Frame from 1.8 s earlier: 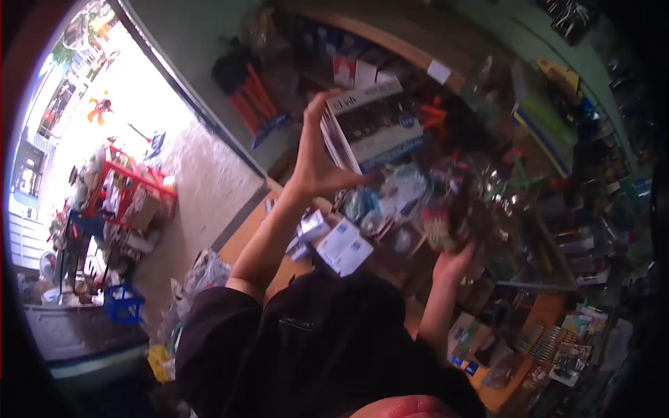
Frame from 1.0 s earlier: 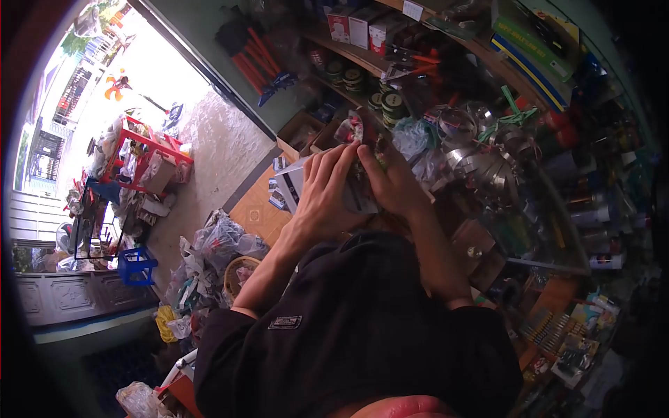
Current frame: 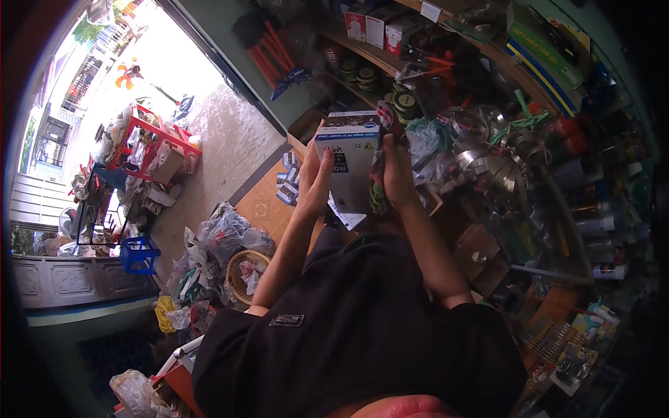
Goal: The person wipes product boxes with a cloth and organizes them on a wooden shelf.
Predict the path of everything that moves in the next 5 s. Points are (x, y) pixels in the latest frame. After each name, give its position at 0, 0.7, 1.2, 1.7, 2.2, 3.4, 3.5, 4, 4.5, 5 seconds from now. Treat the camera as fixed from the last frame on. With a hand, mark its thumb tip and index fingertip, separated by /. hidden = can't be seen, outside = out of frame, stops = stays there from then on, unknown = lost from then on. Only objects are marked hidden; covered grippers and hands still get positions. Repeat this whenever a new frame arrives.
patterned red and green cloth: (383, 167) (371, 194) (416, 154) (401, 196) (415, 234) hidden hidden (377, 160) (397, 157) (389, 166)
white LED bulb box: (349, 165) (344, 177) (363, 199) (300, 161) (388, 180) (427, 193) (423, 187) (410, 198) (404, 190) (414, 174)
left hand: (331, 149)/(324, 126) (305, 142)/(301, 120) (332, 200)/(327, 135) (232, 174)/(259, 130) (388, 184)/(362, 113) (381, 237)/(389, 175) (388, 244)/(392, 180) (383, 172)/(378, 131) (403, 178)/(405, 136) (393, 183)/(407, 147)
right hand: (382, 139)/(366, 137) (372, 171)/(358, 160) (416, 168)/(404, 162) (390, 187)/(403, 156) (405, 224)/(404, 165) (473, 187)/(435, 156) (470, 189)/(433, 158) (453, 195)/(418, 163) (415, 187)/(433, 155) (420, 176)/(451, 154)

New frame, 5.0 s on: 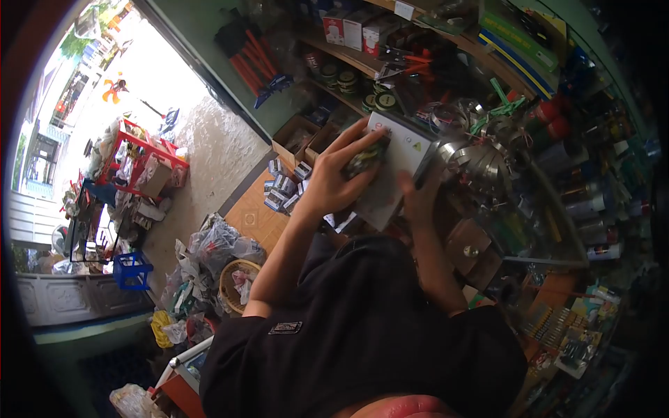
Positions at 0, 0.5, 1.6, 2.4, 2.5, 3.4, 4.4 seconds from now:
patterned red and green cloth: (367, 157) (352, 148) (301, 208) (285, 257) (296, 256) (312, 231) (429, 157)
white LED bulb box: (395, 167) (410, 153) (317, 195) (294, 230) (299, 232) (297, 203) (297, 203)
left hand: (372, 173)/(384, 137) (346, 147)/(369, 141) (312, 213)/(298, 190) (294, 240)/(271, 239) (301, 240)/(287, 247) (306, 225)/(303, 231) (336, 24)/(336, 18)
right hand: (400, 167)/(430, 144) (435, 167)/(437, 143) (341, 227)/(332, 181) (408, 252)/(415, 245) (414, 276)/(420, 273) (405, 268)/(407, 265) (431, 137)/(434, 132)

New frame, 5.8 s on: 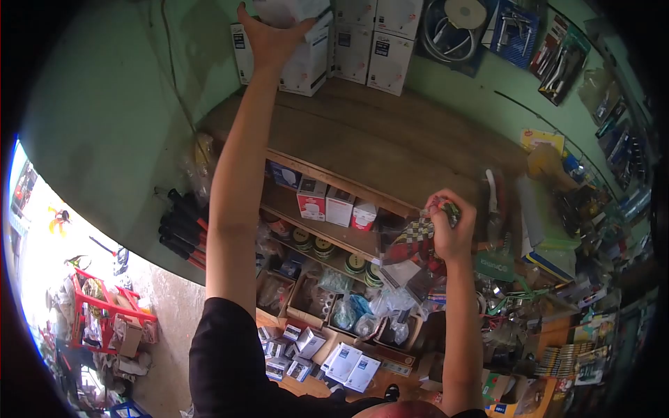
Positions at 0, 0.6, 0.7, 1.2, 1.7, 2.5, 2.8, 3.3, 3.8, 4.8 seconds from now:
patterned red and green cloth: (418, 238) (432, 227) (428, 217) outside (494, 390) outside (469, 413) (510, 404) (527, 395) (485, 405)
white LED bulb box: (291, 10) outside outside outside outside outside (540, 412) (528, 408) (540, 400) (524, 404)
left hand: (308, 18)/(248, 8) (333, 295)/(236, 259) (337, 335)/(252, 320) (420, 415)/(424, 403) outside/(483, 393) outside/(467, 377) (468, 416)/(463, 390) (501, 414)/(521, 391) (520, 404)/(538, 384) (491, 402)/(501, 384)
right hand: (435, 206)/(432, 207) (445, 184)/(440, 176) (449, 177)/(440, 173) (459, 401)/(461, 376) (488, 378)/(492, 360) (487, 415)/(508, 377) (479, 408)/(489, 377) (510, 399)/(504, 383) (530, 385)/(522, 370) (514, 371)/(500, 364)

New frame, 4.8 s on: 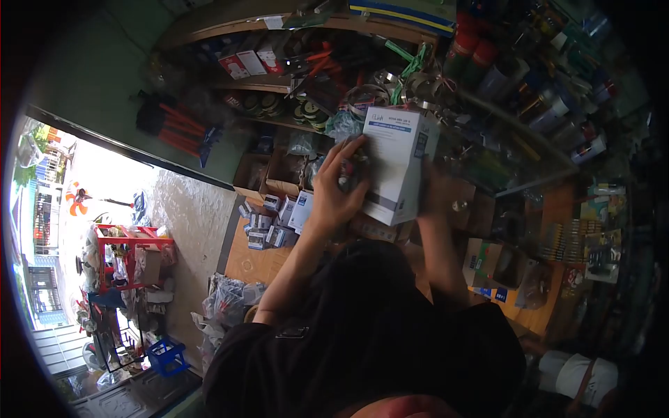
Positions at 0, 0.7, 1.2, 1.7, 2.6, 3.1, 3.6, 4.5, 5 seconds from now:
patterned red and green cloth: (350, 175) (384, 194) (389, 186) (376, 216) (387, 199) (382, 205) (392, 215) (370, 209) (327, 219)
white LED bulb box: (398, 164) (388, 165) (387, 166) (389, 189) (401, 210) (394, 191) (400, 186) (390, 142) (348, 148)
left hand: (364, 175)/(361, 138) (399, 259)/(419, 238) (403, 239)/(422, 214) (370, 222)/(382, 192) (386, 221)/(410, 194) (409, 272)/(431, 249) (392, 240)/(409, 209) (351, 180)/(376, 166) (300, 206)/(319, 194)
right hand: (425, 158)/(402, 148) (428, 163)/(386, 155) (426, 168)/(388, 161) (424, 171)/(392, 161) (435, 187)/(402, 174) (427, 188)/(411, 161) (429, 176)/(409, 160) (396, 158)/(457, 142) (355, 163)/(395, 133)

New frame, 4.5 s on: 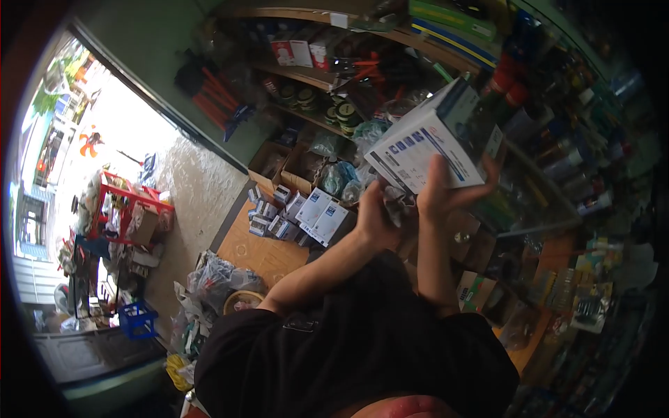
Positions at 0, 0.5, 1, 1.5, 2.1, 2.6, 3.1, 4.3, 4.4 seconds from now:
patterned red and green cloth: (393, 207) (348, 209) (311, 205) (257, 220) (248, 207) (268, 210) (269, 214) (296, 208) (297, 206)
white LED bulb box: (434, 141) (395, 140) (339, 161) (263, 208) (253, 189) (266, 197) (264, 197) (282, 192) (282, 190)
left hand: (382, 175)/(406, 169) (326, 190)/(346, 184) (314, 209)/(310, 185) (268, 237)/(254, 198) (258, 200)/(241, 191) (274, 207)/(258, 198) (274, 207)/(256, 200) (291, 192)/(273, 207) (292, 191)/(274, 207)
right hand: (436, 156)/(489, 153) (397, 155)/(438, 136) (341, 158)/(361, 132) (280, 231)/(257, 196) (369, 248)/(381, 238) (364, 298)/(374, 298) (360, 267)/(369, 267) (363, 272)/(369, 273) (364, 274)/(370, 275)

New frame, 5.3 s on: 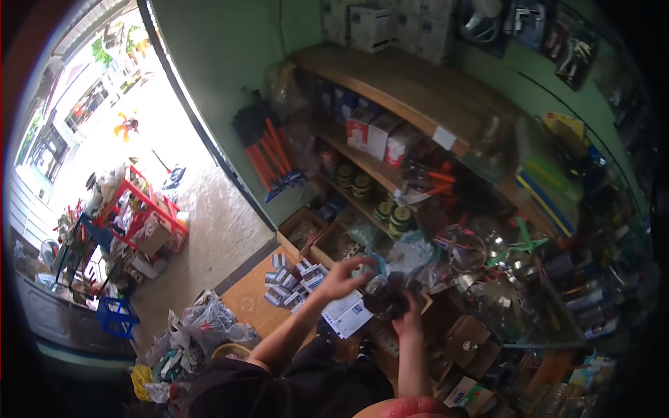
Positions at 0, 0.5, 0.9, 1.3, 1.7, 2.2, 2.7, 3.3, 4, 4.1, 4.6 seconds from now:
patterned red and green cloth: (388, 297) (443, 99) (436, 103) (434, 102) (433, 104) (386, 142) (367, 264) (370, 316) (397, 307) (387, 316) (365, 319)
white LED bulb box: (369, 28) (369, 28) (369, 24) (370, 22) (356, 9) (339, 166) (329, 291) (349, 306) (351, 309) (356, 303) (336, 305)
left hand: (371, 278)/(376, 263) (354, 79)/(347, 68) (373, 33)/(354, 27) (382, 31)/(359, 29) (367, 26)/(328, 7) (345, 198)/(326, 144) (332, 310)/(319, 258) (342, 318)/(337, 275) (323, 305)/(336, 279) (319, 289)/(346, 275) (289, 294)/(314, 277)
right hand: (402, 287)/(394, 278) (434, 104)/(449, 82) (430, 107)/(446, 96) (430, 107)/(446, 97) (427, 109)/(445, 99) (369, 149)/(378, 118) (355, 271)/(351, 238) (361, 333)/(369, 299) (396, 311)/(401, 287) (381, 324)/(399, 298) (359, 324)/(353, 310)

